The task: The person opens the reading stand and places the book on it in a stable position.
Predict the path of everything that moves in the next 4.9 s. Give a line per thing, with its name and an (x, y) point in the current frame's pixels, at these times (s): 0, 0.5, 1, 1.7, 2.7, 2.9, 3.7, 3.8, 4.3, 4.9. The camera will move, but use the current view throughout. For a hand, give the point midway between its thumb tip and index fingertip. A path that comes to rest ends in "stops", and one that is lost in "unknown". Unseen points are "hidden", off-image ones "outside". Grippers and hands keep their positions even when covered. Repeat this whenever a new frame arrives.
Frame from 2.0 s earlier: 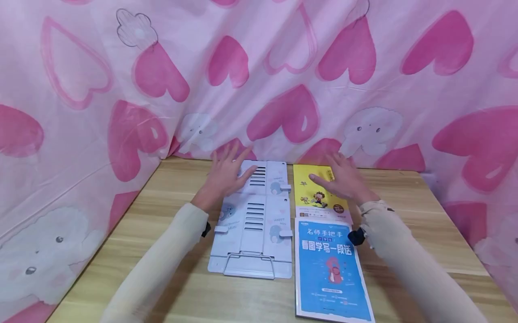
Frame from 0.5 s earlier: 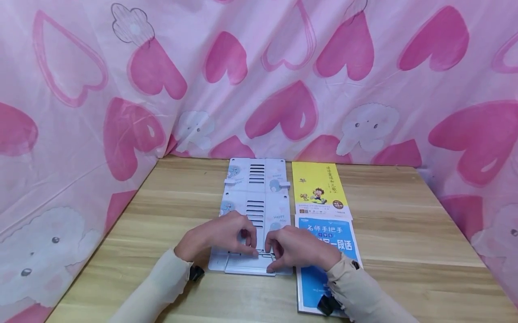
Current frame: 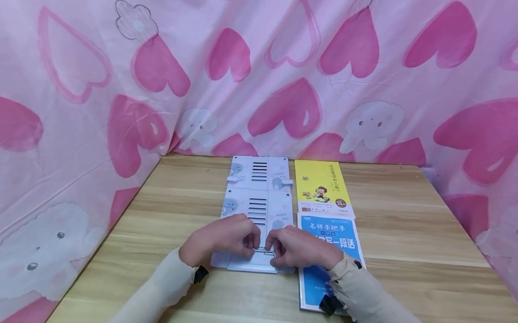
pale blue folding reading stand: (256, 223) (256, 224) (256, 223) (255, 224) (256, 225) (256, 224) (258, 222) (258, 222) (255, 231) (247, 235)
left hand: (254, 254) (253, 255) (242, 260) (237, 265) (228, 198) (227, 195) (226, 184) (227, 184) (229, 182) (236, 178)
right hand: (268, 261) (270, 266) (271, 267) (271, 271) (288, 214) (290, 212) (300, 213) (299, 214) (293, 241) (260, 276)

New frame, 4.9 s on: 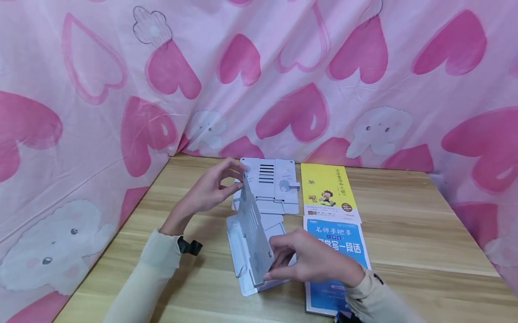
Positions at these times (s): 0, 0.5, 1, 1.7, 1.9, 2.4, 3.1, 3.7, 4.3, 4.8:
pale blue folding reading stand: (255, 235) (242, 231) (239, 236) (239, 236) (241, 236) (252, 235) (260, 236) (260, 235) (263, 238) (266, 241)
left hand: (244, 179) (242, 172) (233, 172) (234, 172) (237, 172) (262, 175) (260, 192) (257, 195) (254, 197) (241, 207)
right hand: (267, 276) (235, 277) (268, 254) (269, 261) (270, 258) (268, 260) (286, 230) (276, 233) (282, 233) (299, 232)

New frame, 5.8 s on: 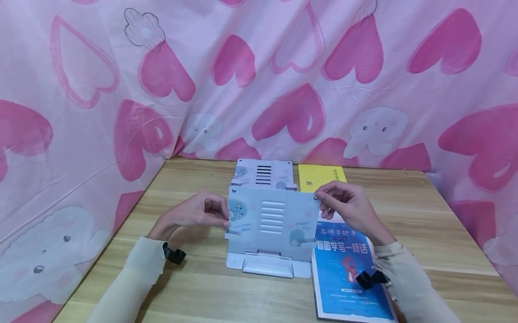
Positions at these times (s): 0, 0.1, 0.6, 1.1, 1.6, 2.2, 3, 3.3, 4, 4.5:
blue book: (349, 267) (349, 267) (349, 267) (349, 267) (353, 267) (357, 274) (376, 299) (377, 300) hidden hidden
left hand: (226, 225) (227, 226) (238, 201) (284, 226) (323, 275) (337, 280) (337, 264) (338, 260) (312, 216) (268, 184)
right hand: (320, 198) (321, 196) (323, 196) (338, 211) (365, 235) (367, 244) (375, 252) (372, 244) (378, 215) (344, 186)

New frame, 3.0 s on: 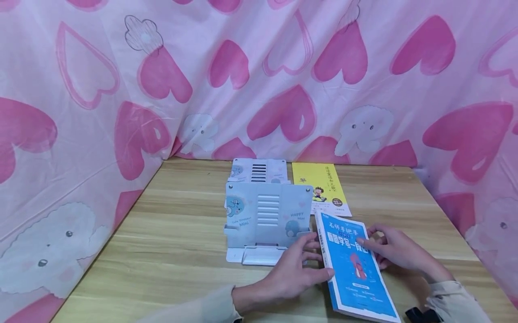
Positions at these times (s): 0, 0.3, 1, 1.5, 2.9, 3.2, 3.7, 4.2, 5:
pale blue folding reading stand: (267, 222) (267, 222) (267, 222) (267, 222) (267, 222) (267, 222) (267, 222) (267, 222) (268, 233)
blue book: (354, 265) (351, 260) (336, 212) (299, 180) (267, 203) (268, 205) (269, 214) stops
left hand: (328, 253) (328, 248) (304, 207) (263, 179) (236, 201) (237, 208) (236, 216) (239, 216) (241, 206)
right hand: (365, 242) (362, 235) (365, 206) (333, 179) (300, 200) (301, 201) (300, 206) (299, 208) (299, 217)

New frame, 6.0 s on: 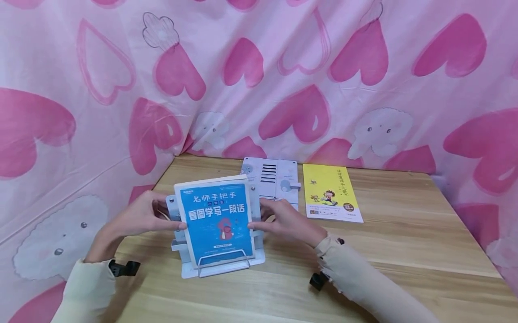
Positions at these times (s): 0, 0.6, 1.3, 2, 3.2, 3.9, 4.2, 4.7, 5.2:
pale blue folding reading stand: (219, 237) (216, 210) (216, 205) stops
pale blue folding reading stand: (270, 182) (270, 182) (266, 182) (282, 179) (307, 190) stops
blue book: (217, 222) (214, 194) stops
yellow book: (331, 192) (331, 192) (331, 192) (337, 188) (369, 189) stops
left hand: (184, 219) (184, 190) (239, 165) (287, 202) (288, 213) (290, 220) (293, 215) (296, 205) (287, 191)
right hand: (247, 219) (245, 194) (271, 193) (292, 205) (316, 222) (318, 226) (316, 222) (323, 207) (333, 195)

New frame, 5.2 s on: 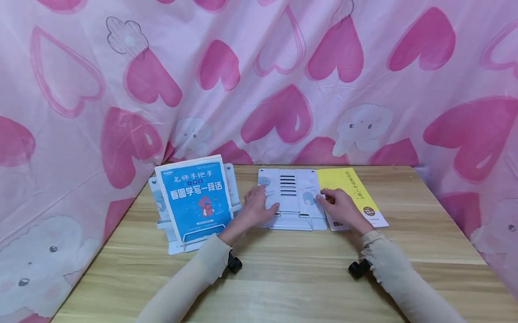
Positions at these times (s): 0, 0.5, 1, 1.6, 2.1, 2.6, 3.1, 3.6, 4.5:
pale blue folding reading stand: (289, 197) (290, 196) (296, 186) (299, 190) (293, 197) (285, 200) (278, 201) (279, 202) (305, 199)
yellow book: (350, 192) (350, 192) (350, 192) (350, 192) (353, 199) (356, 204) stops
left hand: (274, 195) (273, 188) (266, 179) (266, 175) (268, 169) (273, 157) (271, 169) (274, 169) (315, 172)
right hand: (320, 195) (324, 193) (332, 192) (337, 204) (315, 216) (297, 223) (298, 215) (296, 216) (309, 214)

